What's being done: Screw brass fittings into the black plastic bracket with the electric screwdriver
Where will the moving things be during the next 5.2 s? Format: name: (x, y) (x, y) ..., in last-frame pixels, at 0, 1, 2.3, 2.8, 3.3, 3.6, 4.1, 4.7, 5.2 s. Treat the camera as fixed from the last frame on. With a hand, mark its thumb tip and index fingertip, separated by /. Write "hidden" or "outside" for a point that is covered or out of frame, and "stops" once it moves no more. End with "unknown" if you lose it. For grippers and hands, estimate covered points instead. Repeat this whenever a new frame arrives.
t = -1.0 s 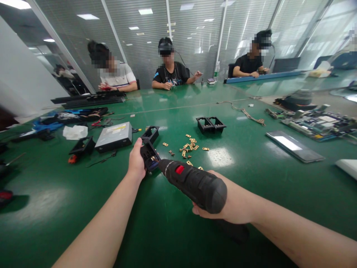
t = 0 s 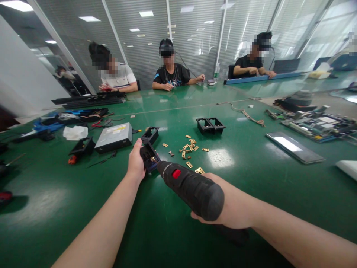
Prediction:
right hand: (187, 228)/(192, 207) (190, 230)/(191, 207) (194, 233)/(192, 207) (189, 230)/(195, 209) stops

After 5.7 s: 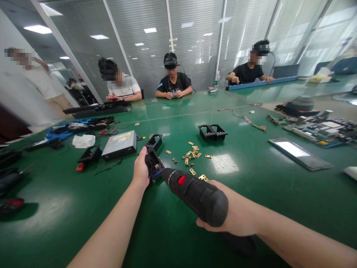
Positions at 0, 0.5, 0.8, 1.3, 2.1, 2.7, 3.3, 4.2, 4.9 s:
right hand: (197, 237)/(199, 216) (196, 237)/(199, 215) (196, 236)/(198, 214) (196, 237)/(197, 214) (197, 237)/(202, 215) (198, 235)/(206, 214) (195, 258)/(193, 225) (196, 255)/(202, 225) (196, 252)/(202, 225)

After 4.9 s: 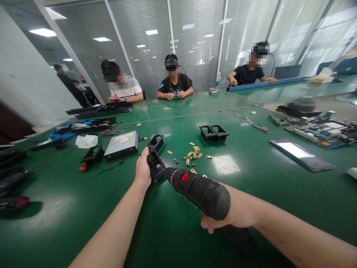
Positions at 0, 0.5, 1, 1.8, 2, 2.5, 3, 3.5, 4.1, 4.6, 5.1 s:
right hand: (198, 251)/(203, 224) (199, 250)/(200, 220) (198, 249)/(204, 218) (199, 248)/(180, 212) stops

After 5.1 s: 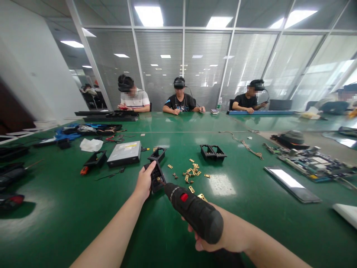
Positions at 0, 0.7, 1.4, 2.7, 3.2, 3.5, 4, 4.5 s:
left hand: (156, 162)/(155, 165) (157, 160)/(155, 165) (158, 163)/(154, 166) (161, 168)/(154, 165) (159, 163)/(154, 165) (154, 162)/(155, 164) stops
right hand: outside/(188, 230) (194, 263)/(193, 225) outside/(198, 235) outside/(196, 232) outside/(195, 232) outside/(196, 232) outside/(193, 226) outside/(191, 228)

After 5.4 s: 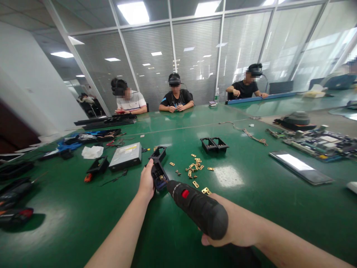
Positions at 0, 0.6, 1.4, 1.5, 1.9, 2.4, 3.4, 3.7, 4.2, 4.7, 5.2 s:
right hand: outside/(199, 225) outside/(198, 229) (202, 262)/(196, 225) (202, 259)/(198, 224) (201, 256)/(197, 220) (202, 252)/(198, 216) (200, 264)/(199, 224) outside/(197, 230) outside/(197, 226) outside/(202, 231) outside/(198, 232)

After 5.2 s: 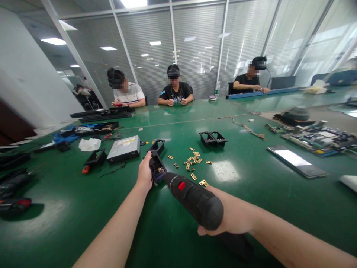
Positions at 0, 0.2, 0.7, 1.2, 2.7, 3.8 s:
right hand: outside/(196, 220) outside/(196, 220) (194, 266)/(197, 220) outside/(197, 221) outside/(197, 221) outside/(194, 221)

